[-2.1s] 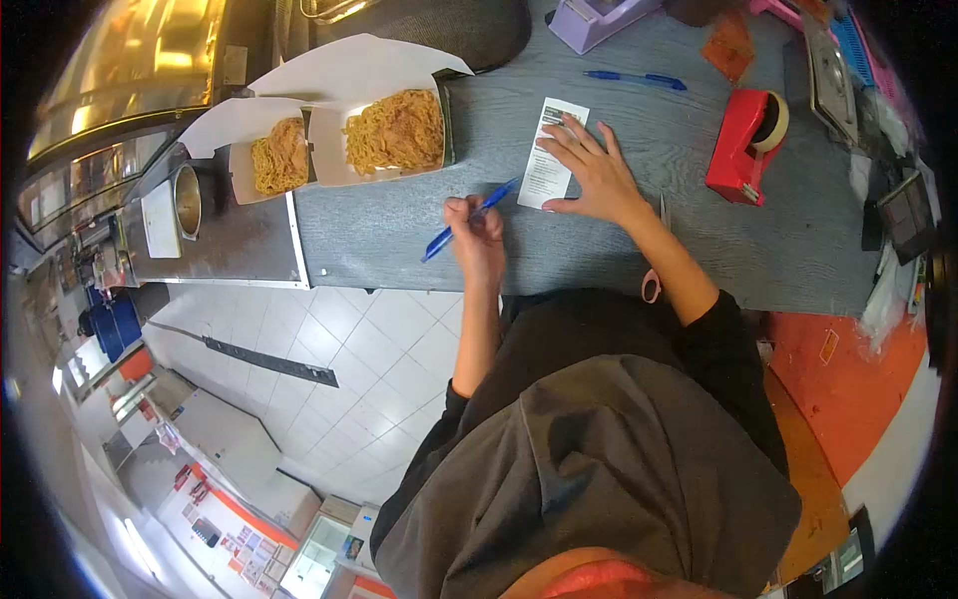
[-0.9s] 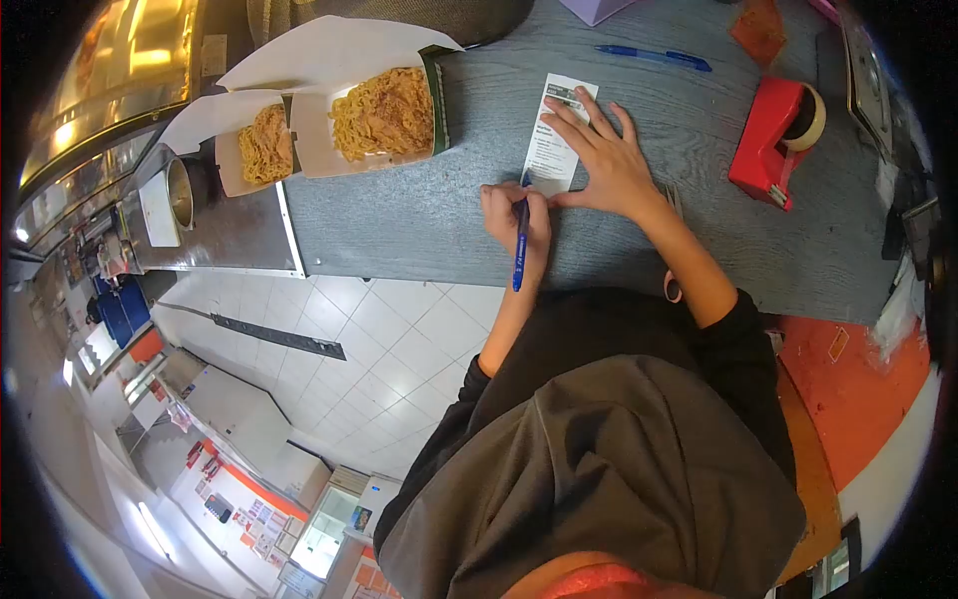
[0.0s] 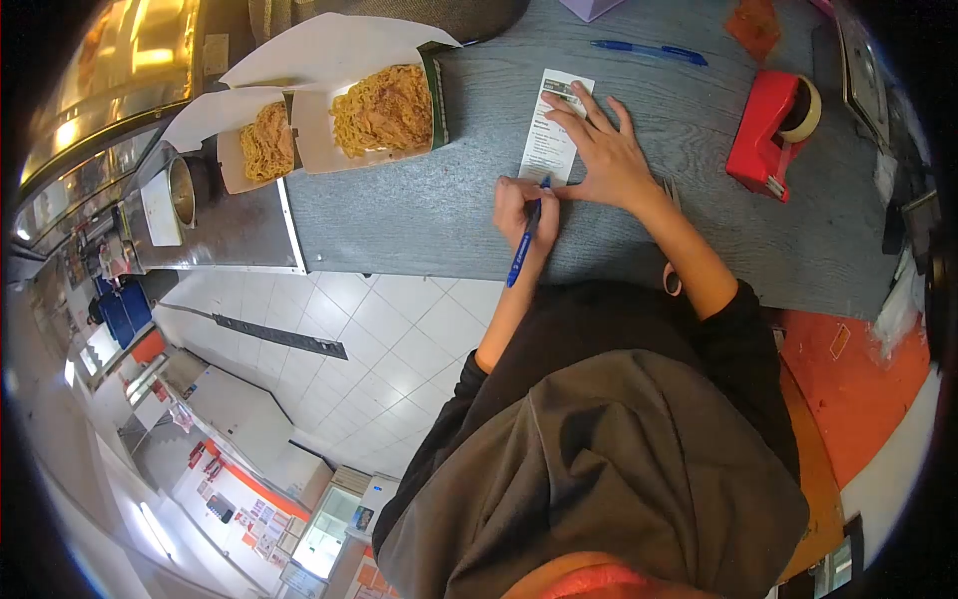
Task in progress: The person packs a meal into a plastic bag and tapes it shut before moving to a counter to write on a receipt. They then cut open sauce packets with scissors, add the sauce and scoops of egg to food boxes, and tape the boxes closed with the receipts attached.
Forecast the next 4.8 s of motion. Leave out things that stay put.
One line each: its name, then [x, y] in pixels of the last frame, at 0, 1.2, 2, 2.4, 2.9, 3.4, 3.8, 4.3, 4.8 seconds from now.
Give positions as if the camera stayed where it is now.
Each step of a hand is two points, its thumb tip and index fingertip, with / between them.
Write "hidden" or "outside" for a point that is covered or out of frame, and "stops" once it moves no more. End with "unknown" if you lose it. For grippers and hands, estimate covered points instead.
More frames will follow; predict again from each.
blue ballpoint pen: [527, 235] [521, 203] [514, 209] [515, 207] [486, 188] [513, 200] [502, 206] [517, 195] [519, 195]
left hand: [545, 189]/[537, 195] [515, 170]/[513, 153] [513, 169]/[514, 155] [510, 174]/[514, 161] [468, 175]/[475, 167] [496, 162]/[506, 158] [488, 168]/[503, 163] [503, 164]/[510, 156] [503, 164]/[509, 153]

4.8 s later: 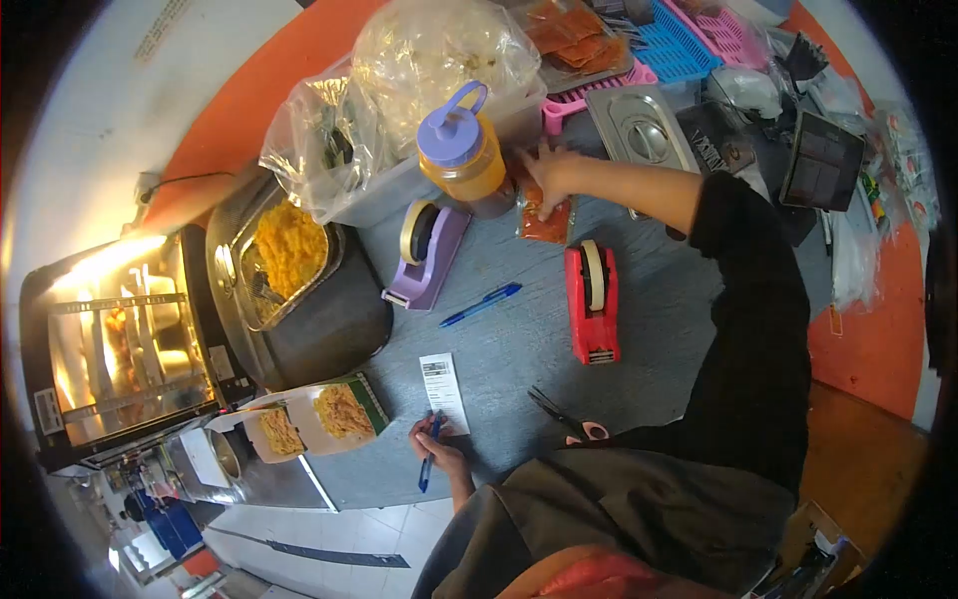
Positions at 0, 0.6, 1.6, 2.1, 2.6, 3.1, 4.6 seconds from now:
blue ballpoint pen: [430, 452] [429, 452] [447, 388] [434, 394] stops
red sauce packet: [545, 207] [584, 43] hidden hidden hidden hidden hidden
steel tray of sauce packets: hidden hidden hidden [530, 376] [530, 376] [549, 410] hidden
orange chili sauce packet: hidden hidden hidden hidden hidden [531, 404] [611, 445]
orange chili sauce packet: hidden hidden hidden hidden hidden [522, 422] [618, 458]
left hand: [416, 435]/[423, 421] [416, 433]/[427, 421] [439, 407]/[431, 387] [478, 479]/[469, 479] [505, 378]/[510, 375] [532, 445]/[532, 435] [478, 380]/[489, 370]
right hand: [550, 212]/[527, 150] [582, 42]/[577, 12] [668, 525]/[682, 514] [619, 523]/[631, 514] [607, 499]/[614, 489] [587, 475]/[590, 469] [615, 463]/[623, 448]

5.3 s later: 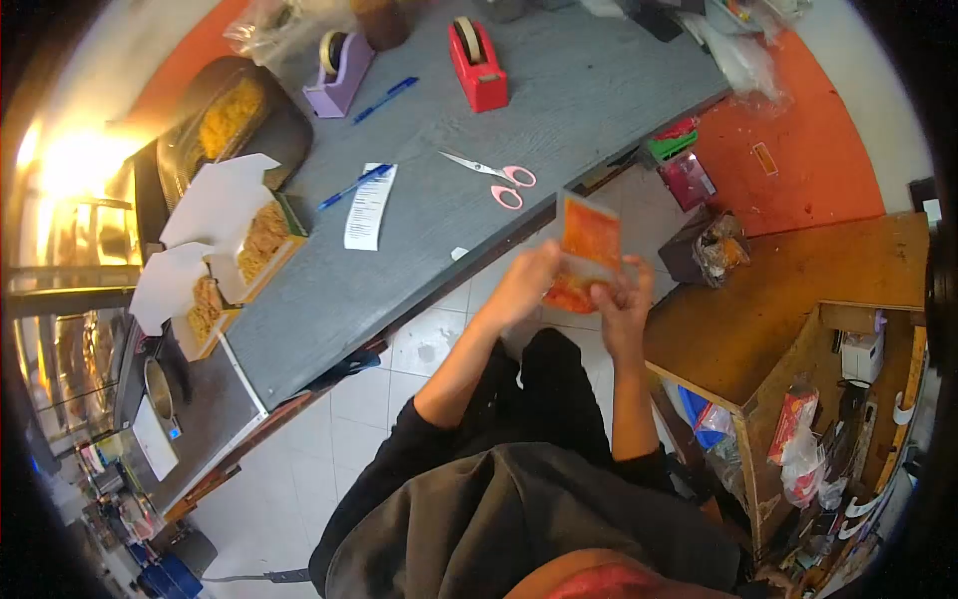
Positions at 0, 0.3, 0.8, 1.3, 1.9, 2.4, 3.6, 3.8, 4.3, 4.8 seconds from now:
pink-handled scissors: [497, 177] [478, 162] [423, 191] [343, 191] [331, 195] [332, 225] [351, 324] [353, 224] [354, 186] [356, 154]
orange chili sauce packet: [590, 234] [623, 106] outside [323, 14] [275, 79] [247, 205] [206, 230] [214, 219] [157, 278] [227, 179]
orange chili sauce packet: [575, 291] [607, 194] [511, 60] [430, 62] [385, 94] [359, 186] [238, 248] [250, 242] [202, 292] [193, 300]
left hand: [561, 247]/[568, 246] [519, 190]/[510, 177] [435, 209]/[414, 197] [339, 214]/[313, 149] [304, 200]/[303, 165] [309, 255]/[308, 248] [339, 331]/[327, 334] [336, 236]/[325, 242] [341, 163]/[324, 145] [332, 203]/[329, 194]
right hand: [599, 288]/[625, 257] [624, 176]/[639, 126] [513, 22]/outside [420, 30]/outside [363, 70]/[281, 49] [320, 181]/[250, 177] [202, 245]/[200, 236] [208, 246]/[208, 232] [164, 292]/[158, 283] [203, 171]/[191, 170]

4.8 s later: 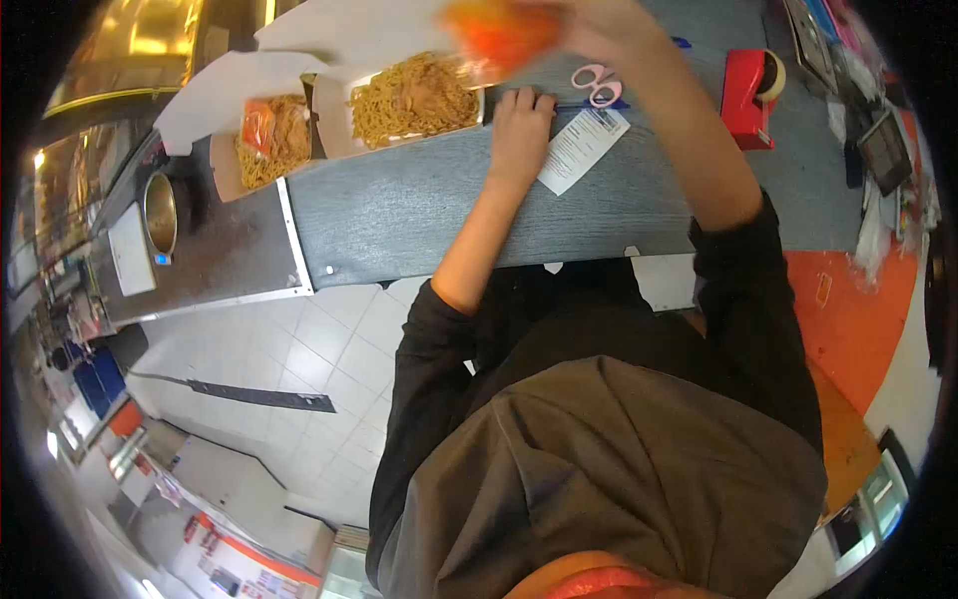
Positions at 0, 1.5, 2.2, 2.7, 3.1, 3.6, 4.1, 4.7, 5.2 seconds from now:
blue ballpoint pen: [591, 105] [512, 215] [558, 170] stops
orange chili sauce packet: [498, 30] [636, 213] [667, 101] stops
left hand: [548, 116]/[549, 103] [544, 182]/[536, 182] outside outside outside outside outside outside outside
right hand: outside [633, 177]/[584, 159] [620, 23]/[619, 7] outside unknown

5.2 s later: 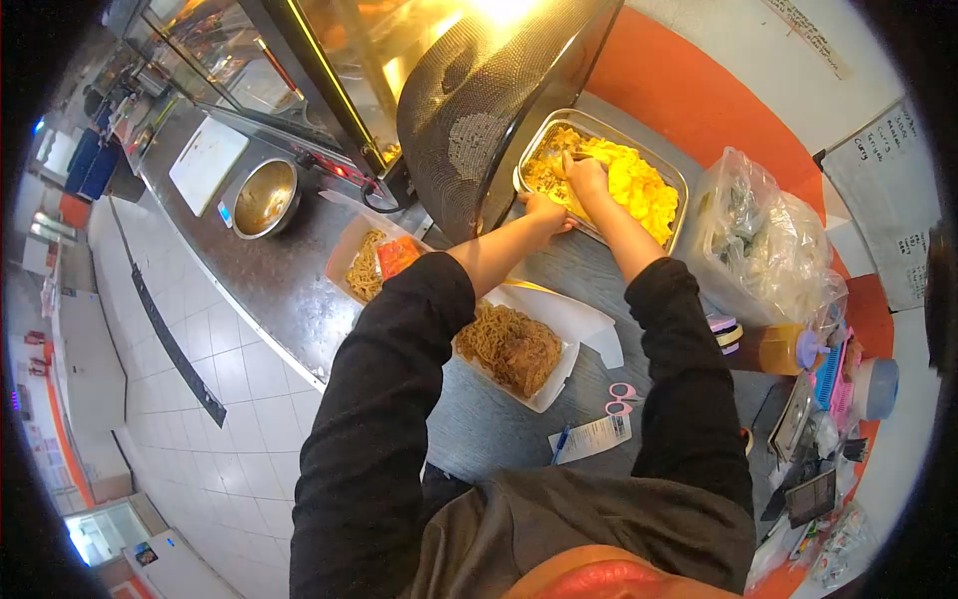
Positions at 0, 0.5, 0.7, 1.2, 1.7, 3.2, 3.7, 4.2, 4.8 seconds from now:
black serving scoop: [564, 162] [560, 192] [555, 183] [577, 168] [443, 298] hidden [584, 206] stops
left hand: [564, 207]/[554, 202] [566, 205]/[540, 193] [555, 193]/[551, 197] [573, 198]/[563, 206] [247, 349]/[297, 289] [503, 446]/[522, 438] [545, 455]/[566, 453] [583, 450]/[584, 440] [575, 313]/[583, 307]
right hand: [578, 167]/[572, 148] [570, 205]/[570, 194] [559, 194]/[560, 182] [575, 161]/[577, 168] [472, 332]/[458, 327] [679, 353]/[688, 343] [585, 465]/[599, 457] [590, 465]/[599, 456] [700, 350]/[708, 334]

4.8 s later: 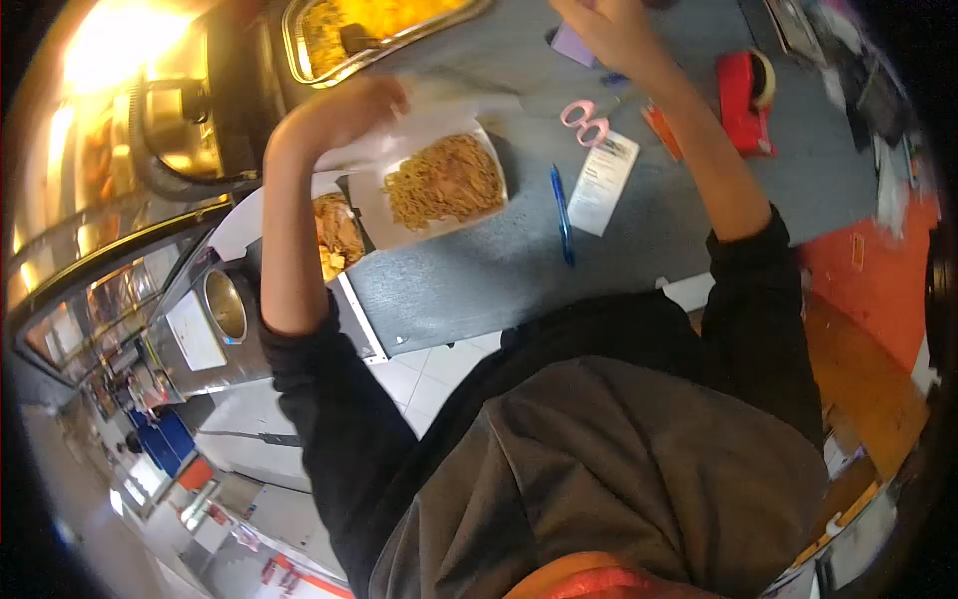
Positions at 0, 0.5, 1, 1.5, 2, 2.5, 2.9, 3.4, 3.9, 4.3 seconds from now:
black serving scoop: [356, 39] [332, 46] [328, 20] [344, 48] [334, 34] [359, 35] [360, 8] [332, 112] [374, 155] outside
small paper food box: [329, 235] [311, 254] [310, 250] [310, 250] [310, 250] [310, 250] [296, 260] [303, 256] stops
large paper food box: [431, 181] [441, 186] [438, 179] [438, 179] [438, 179] [438, 179] [424, 187] [398, 201] [379, 223] [373, 201]
left hand: [394, 116]/[402, 103] [370, 69]/[371, 82] [361, 46]/[365, 54] [359, 47]/[362, 53] [369, 45]/[367, 53] [367, 45]/[367, 51] [359, 74]/[369, 70] [337, 156]/[349, 137] [318, 175]/[330, 148] [284, 244]/[281, 210]
right hand: [540, 3]/outside [335, 41]/[342, 33] [340, 14]/[320, 17] [365, 44]/[340, 36] [350, 23]/[329, 22] [368, 39]/[364, 27] [352, 6]/[363, 11] [367, 87]/[367, 100] [433, 167]/[379, 155] [362, 11]/[358, 4]

